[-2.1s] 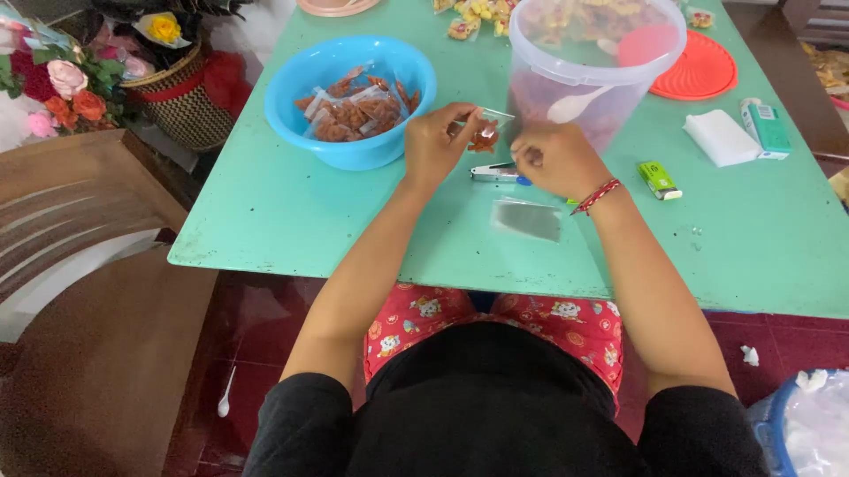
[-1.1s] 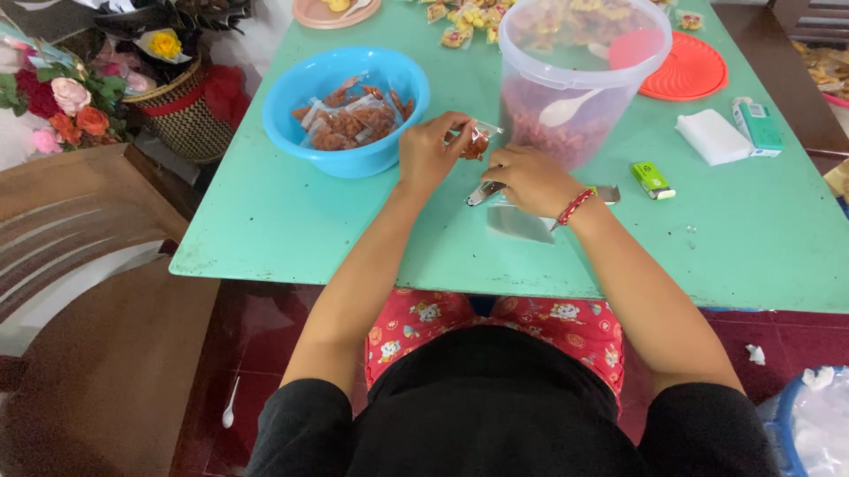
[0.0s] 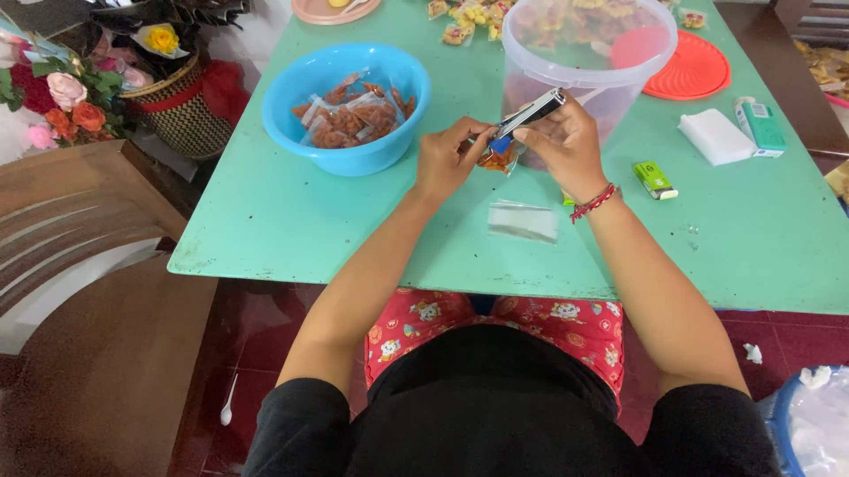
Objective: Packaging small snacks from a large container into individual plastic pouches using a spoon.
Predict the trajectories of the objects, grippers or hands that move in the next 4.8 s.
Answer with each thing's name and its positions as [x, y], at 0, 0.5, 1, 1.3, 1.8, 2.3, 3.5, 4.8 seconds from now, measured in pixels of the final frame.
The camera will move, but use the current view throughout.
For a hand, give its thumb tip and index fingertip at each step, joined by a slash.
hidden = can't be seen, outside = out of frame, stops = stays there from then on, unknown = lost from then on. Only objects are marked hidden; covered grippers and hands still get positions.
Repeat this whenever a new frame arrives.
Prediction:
small clear pouch of red snacks: [497, 156] [501, 157] [502, 162] [502, 155] [505, 158] [505, 159] [489, 142] [481, 143]
left hand: [486, 128]/[489, 133] [487, 132]/[495, 126] [513, 160]/[504, 144] [514, 154]/[507, 136] [505, 153]/[502, 141] [509, 151]/[505, 140] [484, 122]/[490, 111] [503, 156]/[501, 136]
right hand: [516, 131]/[529, 108] [522, 125]/[534, 106] [513, 135]/[521, 113] [487, 166]/[496, 131] [490, 164]/[498, 135] [492, 156]/[497, 133] [513, 121]/[519, 115] [500, 141]/[504, 131]

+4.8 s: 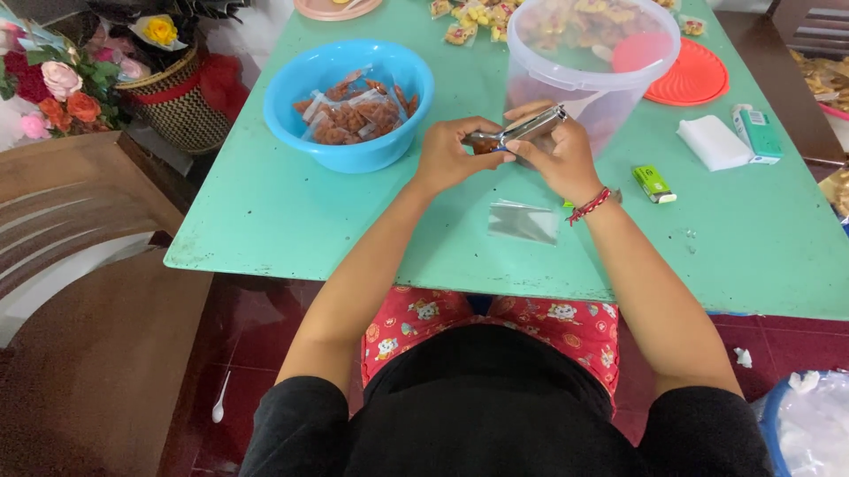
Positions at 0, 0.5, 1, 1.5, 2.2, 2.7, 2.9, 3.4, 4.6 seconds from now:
small clear pouch of red snacks: [486, 144] [488, 154] [490, 160] [489, 162] [489, 162] [489, 166] [488, 168] [466, 135] [486, 155]
metal stapler with blue tip: [533, 126] [529, 122] [526, 117] [524, 116] [524, 117] [532, 125] [536, 125] [511, 149] [497, 185]
left hand: [507, 158]/[506, 137] [514, 163]/[510, 139] [508, 160]/[504, 138] [507, 156]/[504, 135] [511, 156]/[505, 135] [508, 165]/[509, 142] [514, 168]/[512, 126] [455, 108]/[458, 87] [471, 118]/[484, 110]
right hand: [504, 142]/[509, 132] [493, 166]/[495, 129] [494, 163]/[495, 127] [492, 162]/[496, 130] [492, 159]/[495, 129] [502, 130]/[503, 145] [506, 125]/[494, 124] [502, 157]/[511, 149] [517, 140]/[494, 136]

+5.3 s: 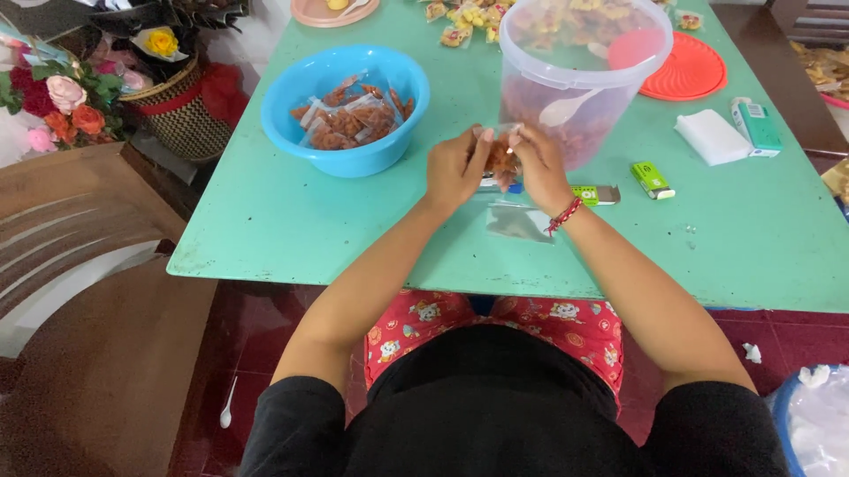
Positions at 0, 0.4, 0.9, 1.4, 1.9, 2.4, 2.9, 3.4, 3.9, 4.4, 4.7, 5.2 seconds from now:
small clear pouch of red snacks: [500, 156] [504, 168] [507, 167] [504, 169] [502, 171] [508, 120] [403, 37] hidden hidden hidden hidden hidden
clear plastic pouch: hidden hidden hidden hidden hidden hidden hidden [520, 222] [520, 222] [523, 217] [524, 210] [518, 189]
left hand: [490, 134]/[480, 159] [493, 141]/[491, 177] [504, 154]/[491, 182] [500, 154]/[496, 179] [497, 150]/[491, 176] [473, 115]/[477, 111] [399, 43]/[392, 42] [489, 134]/[485, 124] [483, 143]/[483, 138] [494, 155]/[493, 152] [499, 157]/[494, 155] [514, 181]/[512, 179]
right hand: [513, 131]/[502, 148] [516, 138]/[517, 173] [518, 151]/[506, 180] [520, 151]/[505, 178] [512, 147]/[505, 175] [526, 122]/[522, 121] [508, 130]/[505, 135] [512, 224]/[513, 197] [518, 230]/[518, 207] [528, 207]/[529, 192] [529, 206]/[534, 200] [517, 184]/[521, 184]

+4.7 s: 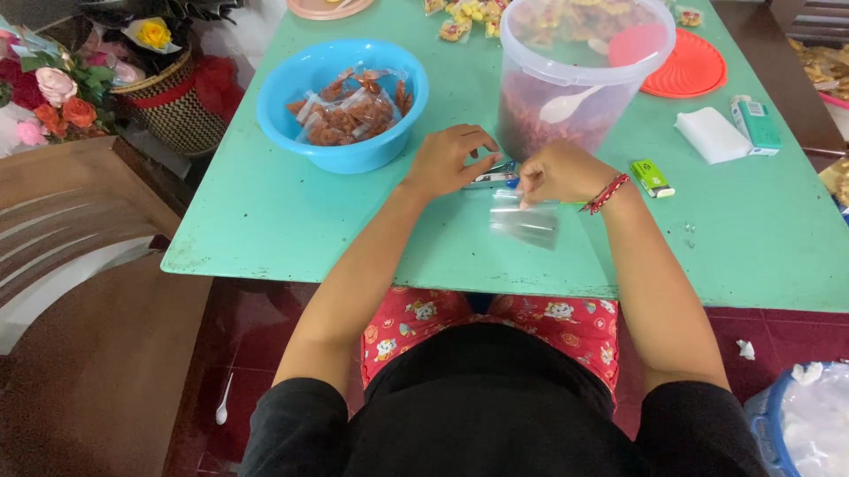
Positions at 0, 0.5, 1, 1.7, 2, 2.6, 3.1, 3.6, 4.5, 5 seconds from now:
clear plastic pouch: [523, 208] [518, 188] [508, 157] [509, 163] [505, 139] [492, 121] [490, 123] [491, 124] [506, 146] [502, 138]
left hand: [499, 154]/[494, 153] [514, 179]/[512, 177] [499, 143]/[502, 144] [506, 148]/[502, 152] [503, 140]/[496, 116] [483, 123]/[484, 120] [487, 129]/[491, 131] [493, 135]/[498, 125] [502, 156]/[502, 134] [480, 147]/[483, 115]
right hand: [528, 204]/[533, 198] [517, 182]/[520, 182] [519, 157]/[516, 163] [510, 156]/[514, 149] [507, 141]/[514, 141] [502, 133]/[513, 111] [504, 131]/[506, 116] [517, 125]/[493, 121] [505, 159]/[499, 155] [501, 147]/[502, 125]

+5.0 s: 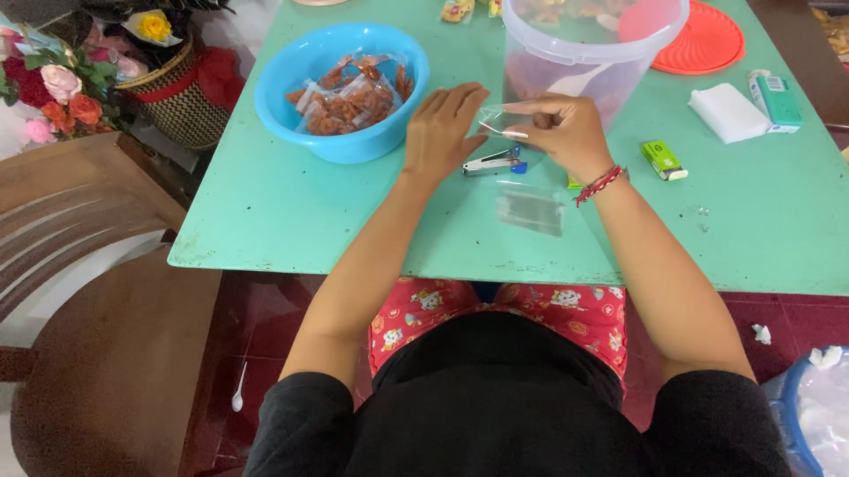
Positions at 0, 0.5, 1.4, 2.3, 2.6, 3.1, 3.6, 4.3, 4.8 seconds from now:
white plastic spoon: [573, 83] [573, 83] [573, 83] [573, 83] [573, 83] [553, 70] [554, 80] [549, 84] [537, 84]
left hand: [483, 131]/[484, 97] [487, 139]/[498, 102] [494, 140]/[495, 115] [500, 139]/[475, 127] [494, 133]/[468, 126] [499, 137]/[472, 130] [498, 141]/[474, 131] stops
right hand: [504, 130]/[505, 107] [507, 139]/[507, 112] [509, 138]/[508, 115] [578, 3]/[584, 4] [616, 53]/[608, 75] [585, 43]/[578, 59] [599, 50]/[587, 78] [594, 58]/[595, 69] [581, 63]/[573, 78]

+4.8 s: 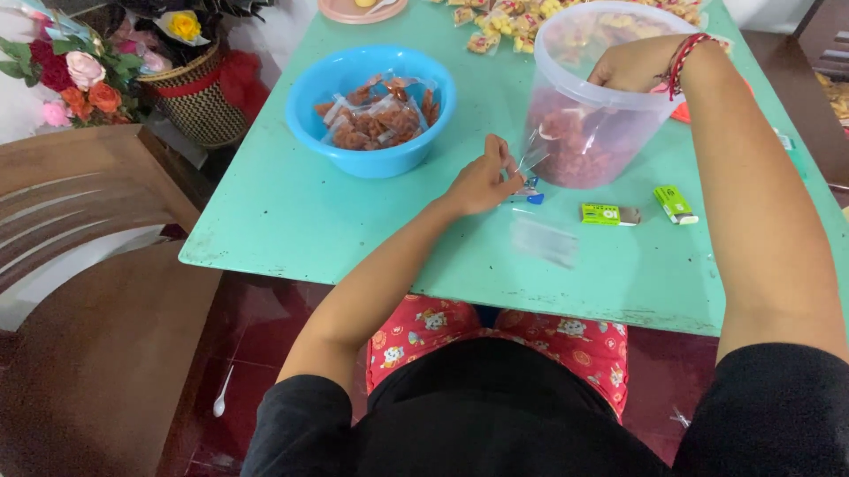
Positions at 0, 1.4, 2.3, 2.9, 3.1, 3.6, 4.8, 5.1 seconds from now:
clear plastic pouch: [529, 154] [525, 150] [526, 151] [523, 159] [524, 156] [533, 149] [523, 155] [516, 133]
white plastic spoon: [564, 123] [617, 70] [556, 111] [535, 137] [531, 144] [543, 135] [616, 58] [599, 108]
left hand: [524, 177]/[501, 165] [525, 173]/[499, 162] [529, 170]/[503, 157] [539, 181]/[518, 161] [540, 194]/[535, 152] [538, 181]/[536, 165] [527, 157]/[529, 151] [519, 147]/[526, 149]
right hand: [607, 107]/[598, 120] [658, 55]/[680, 66] [583, 86]/[589, 111] [575, 111]/[579, 127] [563, 113]/[577, 130] [589, 122]/[592, 131] [628, 47]/[641, 52] [596, 110]/[629, 97]

